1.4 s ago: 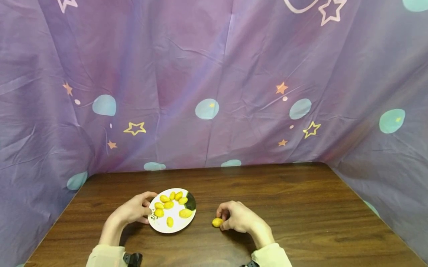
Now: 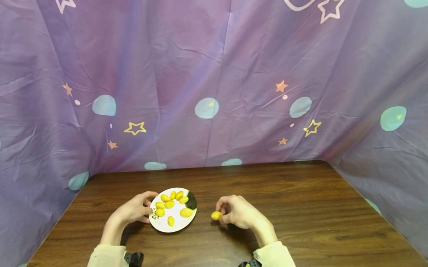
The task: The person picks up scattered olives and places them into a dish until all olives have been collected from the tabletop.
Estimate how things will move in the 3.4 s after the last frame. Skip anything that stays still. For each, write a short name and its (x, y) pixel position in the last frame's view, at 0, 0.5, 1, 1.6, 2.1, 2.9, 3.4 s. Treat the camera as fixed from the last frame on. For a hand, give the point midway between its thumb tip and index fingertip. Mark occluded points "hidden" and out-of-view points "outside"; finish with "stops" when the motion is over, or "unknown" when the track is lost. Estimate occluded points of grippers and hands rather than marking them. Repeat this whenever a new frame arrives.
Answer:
yellow olive: (217, 215) (205, 216) (194, 212) (178, 211) (171, 203) (170, 210) (171, 210)
right hand: (225, 215) (216, 215) (203, 212) (188, 210) (182, 202) (182, 208) (181, 209)

